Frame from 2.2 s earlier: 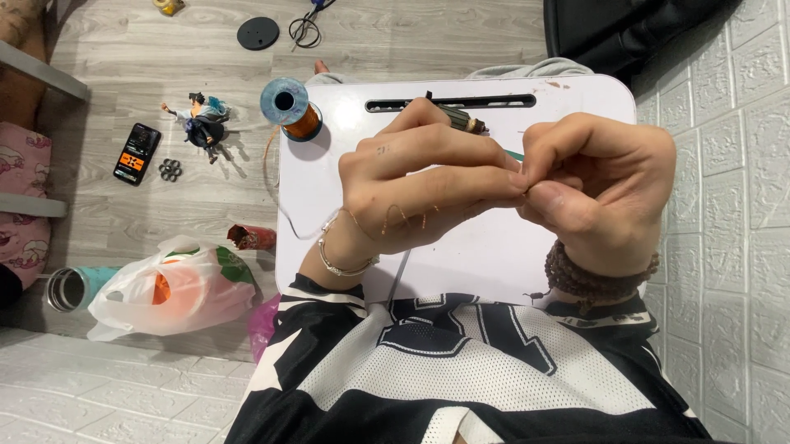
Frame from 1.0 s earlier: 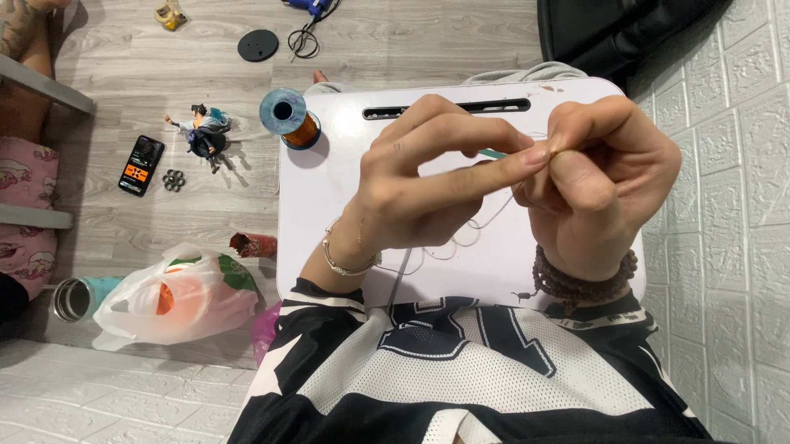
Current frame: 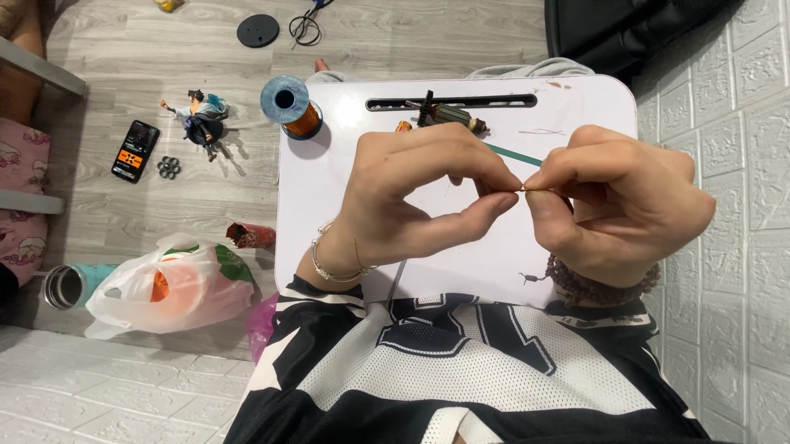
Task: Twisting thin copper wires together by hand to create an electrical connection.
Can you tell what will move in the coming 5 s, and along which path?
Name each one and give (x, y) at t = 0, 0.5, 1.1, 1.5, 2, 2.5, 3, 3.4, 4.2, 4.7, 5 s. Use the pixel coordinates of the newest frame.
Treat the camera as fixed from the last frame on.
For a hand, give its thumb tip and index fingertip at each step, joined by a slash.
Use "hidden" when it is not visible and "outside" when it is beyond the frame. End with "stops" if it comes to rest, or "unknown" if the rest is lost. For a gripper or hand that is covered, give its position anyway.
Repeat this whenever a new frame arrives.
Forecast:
thin copper wire strands: (521, 190) (520, 184) (523, 180) (528, 170) (508, 156) (509, 166) (523, 197) (523, 201) (461, 226) (468, 213) (501, 169)
left hand: (515, 192)/(512, 185) (521, 185)/(510, 179) (513, 174)/(502, 173) (514, 170)/(502, 164) (487, 158)/(488, 151) (490, 159)/(488, 167) (501, 194)/(509, 181) (505, 199)/(509, 185) (511, 192)/(506, 190) (510, 188)/(503, 183) (488, 166)/(483, 160)
right hand: (533, 173)/(544, 171) (529, 169)/(540, 167) (535, 166)/(544, 163) (540, 161)/(549, 154) (490, 172)/(495, 158) (498, 172)/(507, 183) (540, 185)/(540, 166) (533, 189)/(538, 175) (532, 183)/(536, 187) (522, 182)/(533, 177) (486, 175)/(491, 170)

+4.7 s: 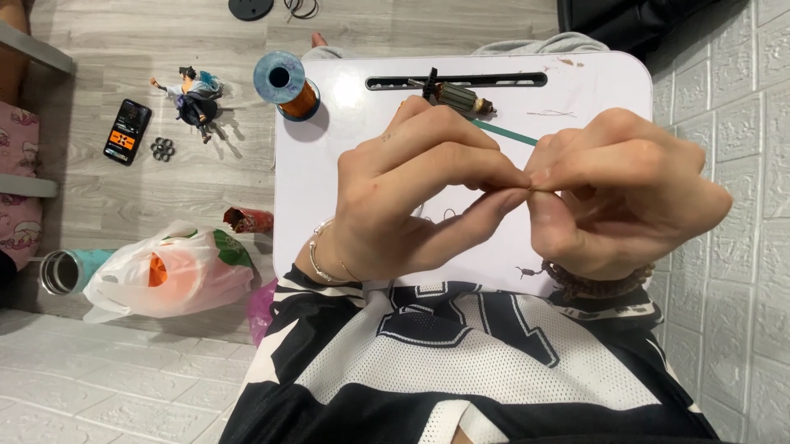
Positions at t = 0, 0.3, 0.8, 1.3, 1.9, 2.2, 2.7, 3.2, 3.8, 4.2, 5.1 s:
thin copper wire strands: (475, 207) (514, 160) (498, 193) (562, 155) (568, 208) (590, 208) (582, 224) (581, 229) (609, 207) (599, 206) (570, 118)
left hand: (524, 182)/(517, 176) (501, 158)/(495, 152) (484, 156)/(476, 149) (488, 146)/(484, 144) (496, 167)/(493, 155) (506, 171)/(507, 160) (512, 179)/(506, 171) (519, 181)/(510, 175) (531, 184)/(531, 167) (517, 177)/(502, 173) (474, 126)/(463, 128)
right hand: (534, 172)/(547, 168) (496, 165)/(501, 159) (527, 177)/(519, 184) (619, 152)/(570, 179) (521, 156)/(532, 146) (537, 166)/(540, 151) (552, 157)/(547, 169) (522, 216)/(546, 176) (549, 165)/(559, 169) (524, 165)/(541, 160) (637, 313)/(619, 295)

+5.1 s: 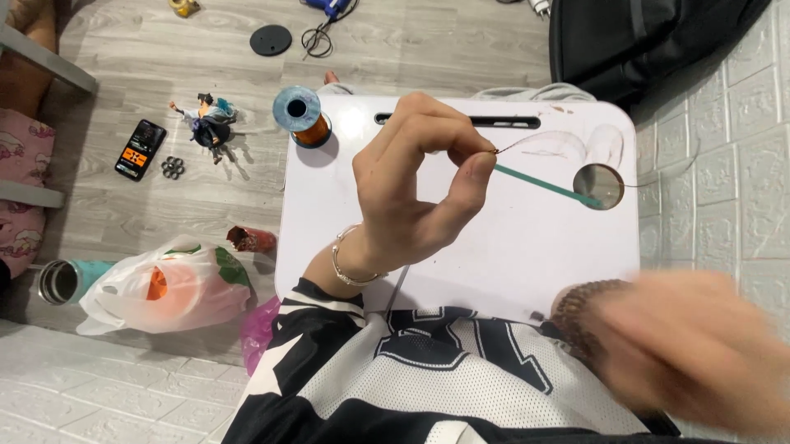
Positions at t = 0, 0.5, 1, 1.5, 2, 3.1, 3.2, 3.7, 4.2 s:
thin copper wire strands: (568, 148) (631, 225) (629, 211) (624, 217) (599, 202) (521, 148) (488, 126) (470, 95) (448, 111)
left hand: (486, 151)/(476, 154) (523, 190)/(514, 196) (523, 188)/(511, 184) (517, 170)/(507, 173) (533, 182)/(542, 146) (485, 124)/(495, 111) (520, 146)/(512, 117) (506, 126)/(505, 108) (412, 90)/(415, 90)
right hand: (628, 330)/(612, 314) (553, 199)/(558, 184) (541, 183)/(542, 180) (530, 168)/(537, 172) (498, 190)/(511, 177) (539, 138)/(539, 154) (529, 132)/(533, 148) (523, 122)/(532, 145) (531, 127)/(526, 145)

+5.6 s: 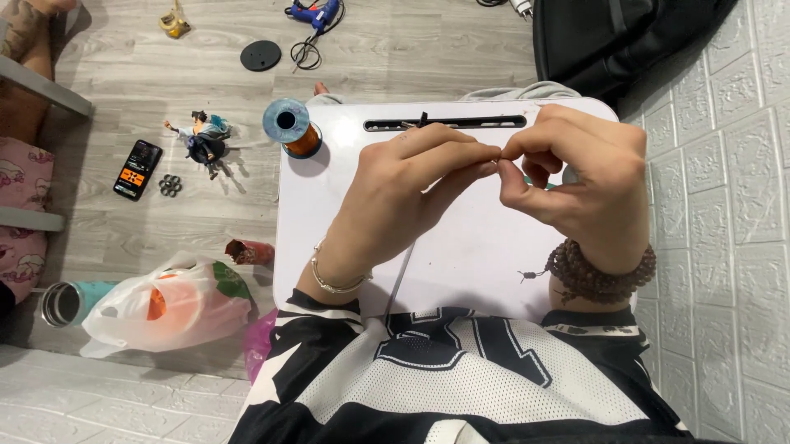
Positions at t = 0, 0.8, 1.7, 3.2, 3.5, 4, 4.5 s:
thin copper wire strands: (496, 162) (474, 161) (472, 147) (529, 156) (492, 159) (488, 171) (501, 181)
left hand: (488, 167)/(495, 151) (497, 157)/(494, 148) (466, 146)/(460, 137) (504, 165)/(499, 145) (480, 162)/(471, 152) (480, 165)/(477, 158) (497, 173)/(490, 168)
right hand: (501, 147)/(509, 161) (508, 141)/(519, 142) (453, 180)/(457, 170) (525, 161)/(523, 154) (489, 165)/(488, 147) (510, 157)/(511, 141) (508, 170)/(523, 169)

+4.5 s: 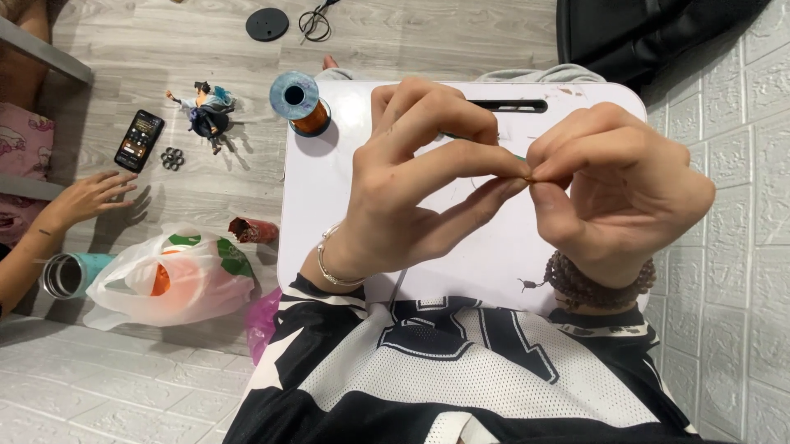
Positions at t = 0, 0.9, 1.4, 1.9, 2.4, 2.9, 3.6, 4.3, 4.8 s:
thin copper wire strands: (526, 180) (509, 174) (512, 184) (519, 201) (513, 193) (509, 190) (517, 190) (493, 214) (510, 195)
left hand: (524, 173)/(517, 168) (511, 167)/(505, 158) (508, 176)/(498, 172) (513, 170)/(516, 189) (516, 183)/(509, 181) (510, 183)/(506, 173) (511, 176)/(505, 177) (526, 201)/(521, 199) (507, 188)/(501, 176)
right hand: (532, 167)/(549, 167) (503, 179)/(504, 179) (529, 177)/(527, 160) (517, 196)/(539, 188) (527, 185)/(536, 173) (507, 182)/(502, 180) (529, 190)/(543, 174) (519, 211)/(549, 199) (516, 192)/(508, 183)

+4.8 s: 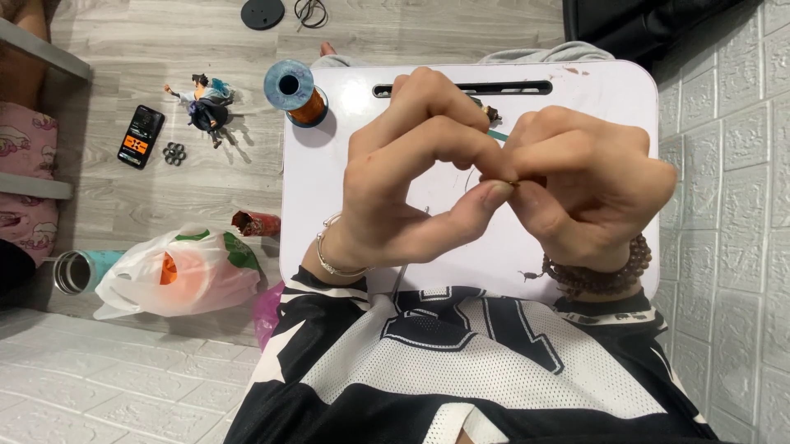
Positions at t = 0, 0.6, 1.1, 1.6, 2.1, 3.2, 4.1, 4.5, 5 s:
thin copper wire strands: (509, 184) (512, 177) (508, 164) (363, 157) (246, 214) (251, 218) (331, 185) (443, 149) (523, 134)
left hand: (504, 177)/(498, 164) (501, 172)/(498, 157) (500, 162)/(496, 145) (306, 164)/(301, 165) (214, 214)/(224, 210) (224, 222)/(232, 220) (325, 188)/(315, 174) (436, 144)/(433, 140) (506, 132)/(501, 125)
right hand: (515, 179)/(507, 171) (508, 177)/(506, 181) (522, 161)/(531, 141) (416, 157)/(414, 152) (259, 219)/(276, 206) (263, 209)/(274, 210) (344, 183)/(341, 180) (453, 163)/(454, 146) (555, 94)/(550, 124)

